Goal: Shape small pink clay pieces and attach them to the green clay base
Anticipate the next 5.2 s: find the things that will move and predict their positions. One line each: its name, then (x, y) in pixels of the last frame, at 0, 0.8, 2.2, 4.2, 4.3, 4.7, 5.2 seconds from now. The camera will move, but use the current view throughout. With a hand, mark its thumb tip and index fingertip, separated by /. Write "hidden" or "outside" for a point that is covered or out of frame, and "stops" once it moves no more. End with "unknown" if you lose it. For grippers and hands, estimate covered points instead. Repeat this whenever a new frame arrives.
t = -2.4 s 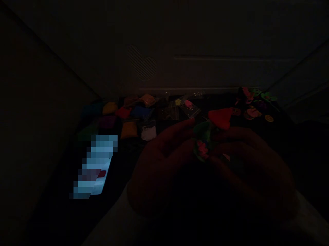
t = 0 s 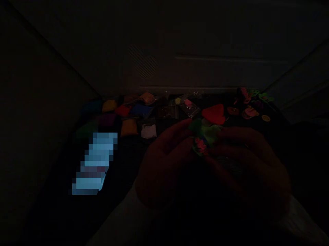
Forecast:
left hand: (196, 138)/(193, 121) (194, 139)/(190, 121) (192, 144)/(185, 122) (192, 142)/(186, 121) unknown
right hand: (214, 162)/(214, 151) (217, 161)/(216, 150) (209, 161)/(209, 152) (207, 163)/(208, 151) (207, 163)/(208, 150) (214, 172)/(213, 161) (215, 169)/(213, 158)

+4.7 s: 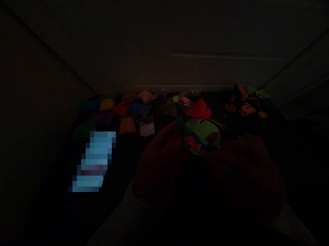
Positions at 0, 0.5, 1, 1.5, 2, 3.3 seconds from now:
green clay base with red-roofed house and decorations: (202, 134) (202, 136) (188, 145) (191, 148) (190, 144) (182, 146)
left hand: (184, 136)/(182, 120) (184, 138)/(182, 122) (174, 143)/(172, 128) (176, 146)/(176, 131) (184, 157)/(174, 134) (168, 144)/(178, 140)
right hand: (211, 165)/(210, 154) (212, 162)/(210, 152) (210, 140)/(202, 132) (202, 147)/(195, 140) (199, 145)/(195, 138) (239, 147)/(239, 139)

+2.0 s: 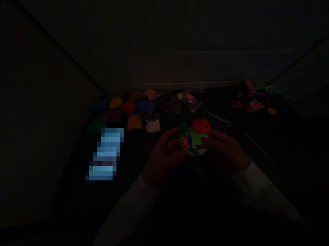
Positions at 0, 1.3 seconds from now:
green clay base with red-roofed house and decorations: (194, 139) (186, 141)
left hand: (188, 151)/(178, 130) (173, 139)/(182, 135)
right hand: (203, 140)/(199, 134) (245, 144)/(245, 136)

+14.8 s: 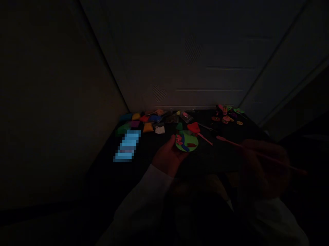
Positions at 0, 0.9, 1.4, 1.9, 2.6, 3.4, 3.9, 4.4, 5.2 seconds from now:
small clear bag with pink clay: (187, 118) (187, 118) (187, 118) (187, 118) (187, 118) (189, 112) (175, 137) (174, 156) (179, 155)
left hand: (176, 137)/(182, 133) (181, 134)/(183, 133) (168, 135)/(169, 135) (170, 139)/(171, 135) (169, 137)/(170, 137) (168, 137)/(171, 134) (187, 149)/(186, 145) (179, 163)/(181, 166) (180, 161)/(179, 162)

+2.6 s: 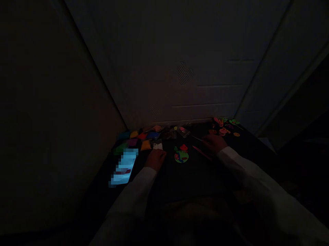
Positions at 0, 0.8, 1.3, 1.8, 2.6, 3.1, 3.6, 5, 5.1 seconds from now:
small clear bag with pink clay: (184, 131) (185, 127) (171, 160) (172, 178) (176, 177) (179, 181) (179, 180) (179, 175) (180, 175)
left hand: (166, 155)/(168, 155) (166, 156)/(168, 151) (183, 171)/(182, 166) (177, 186)/(180, 188) (177, 185)/(177, 185) (178, 180)/(177, 181) (179, 182)/(178, 180) (174, 174)/(173, 174) (175, 175)/(173, 174)
right hand: (204, 142)/(202, 140) (190, 127)/(190, 127) (187, 167)/(185, 165) (183, 184)/(183, 185) (185, 183)/(179, 179) (185, 186)/(180, 184) (185, 185)/(180, 180) (194, 172)/(194, 171) (194, 173)/(193, 172)

